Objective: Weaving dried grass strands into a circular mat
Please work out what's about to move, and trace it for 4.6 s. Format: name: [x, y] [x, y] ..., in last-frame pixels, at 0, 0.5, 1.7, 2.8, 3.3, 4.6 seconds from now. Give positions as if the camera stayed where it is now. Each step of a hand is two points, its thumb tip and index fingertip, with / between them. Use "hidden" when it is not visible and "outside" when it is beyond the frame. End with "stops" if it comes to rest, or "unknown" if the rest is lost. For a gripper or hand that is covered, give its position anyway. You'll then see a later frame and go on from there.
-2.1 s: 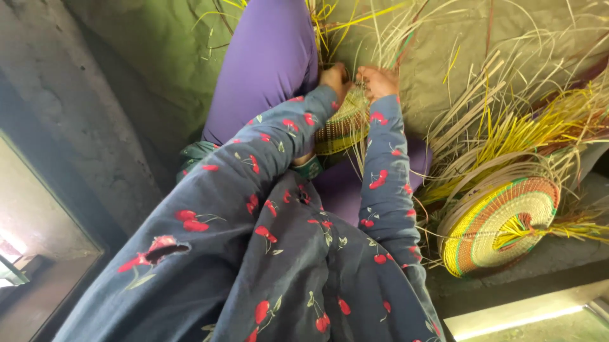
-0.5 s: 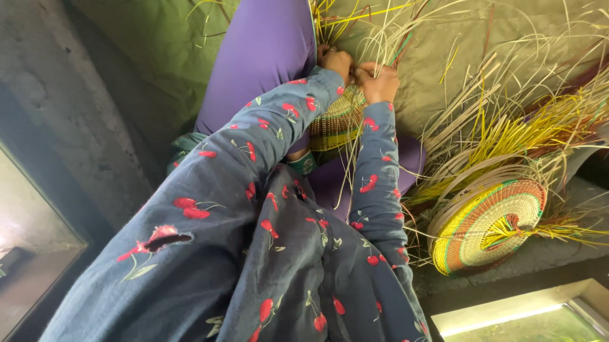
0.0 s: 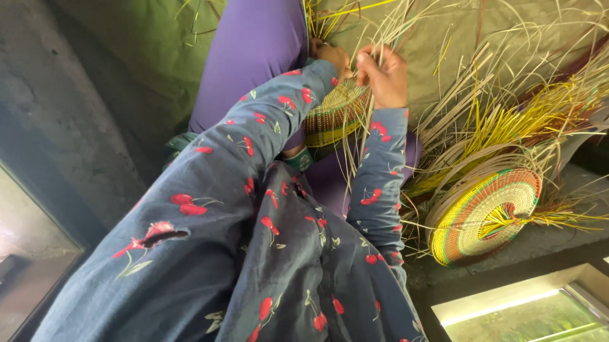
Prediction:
bunch of pale dried grass strands: [383, 48] [370, 60] [377, 57] [378, 55] [390, 40] [387, 45]
left hand: [347, 76]/[337, 74] [331, 49]/[342, 48] [342, 50]/[334, 41] [343, 75]/[342, 76] [351, 68]/[343, 70] [355, 77]/[350, 75]
right hand: [358, 60]/[357, 59] [345, 88]/[348, 90] [352, 86]/[352, 84] [354, 80]/[353, 78] [374, 52]/[374, 54] [368, 54]/[368, 58]

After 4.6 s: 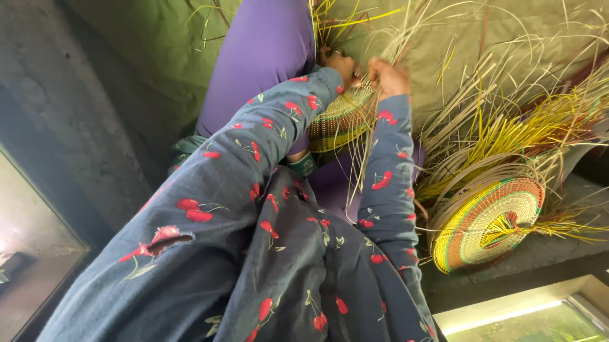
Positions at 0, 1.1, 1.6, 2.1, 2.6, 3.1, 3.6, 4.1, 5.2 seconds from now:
bunch of pale dried grass strands: [391, 52] [392, 63] [382, 71] [391, 65] [390, 56] [389, 67] [390, 70] [386, 71] [379, 69]
left hand: [358, 83]/[354, 81] [371, 80]/[351, 82] [357, 87]/[348, 72] stops
right hand: [372, 61]/[372, 65] [377, 80]/[395, 82] [356, 98]/[365, 88] [367, 79]/[366, 81] [365, 76]/[370, 75] [366, 86]/[365, 84] [370, 91]/[369, 99] [366, 91]/[367, 106] [351, 93]/[368, 99]

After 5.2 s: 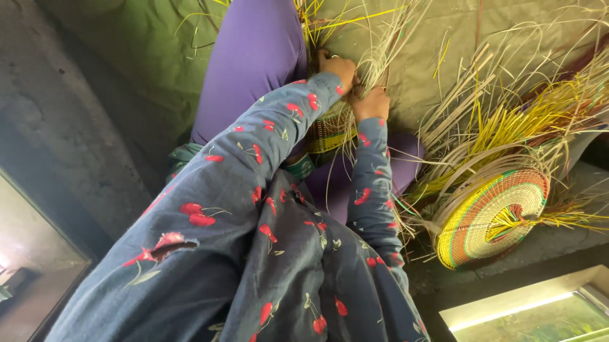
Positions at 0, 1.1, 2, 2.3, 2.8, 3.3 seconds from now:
bunch of pale dried grass strands: [375, 66] [372, 70] [392, 49] [392, 58] [384, 70] [391, 55]
left hand: [353, 82]/[350, 78] [353, 80]/[345, 75] [358, 74]/[350, 75] [353, 77]/[352, 78] [357, 82]/[351, 70] [358, 83]/[351, 64]
right hand: [347, 93]/[366, 97] [346, 98]/[370, 102] [372, 60]/[375, 61] [372, 69]/[373, 68] [360, 89]/[356, 95] [373, 65]/[374, 67]

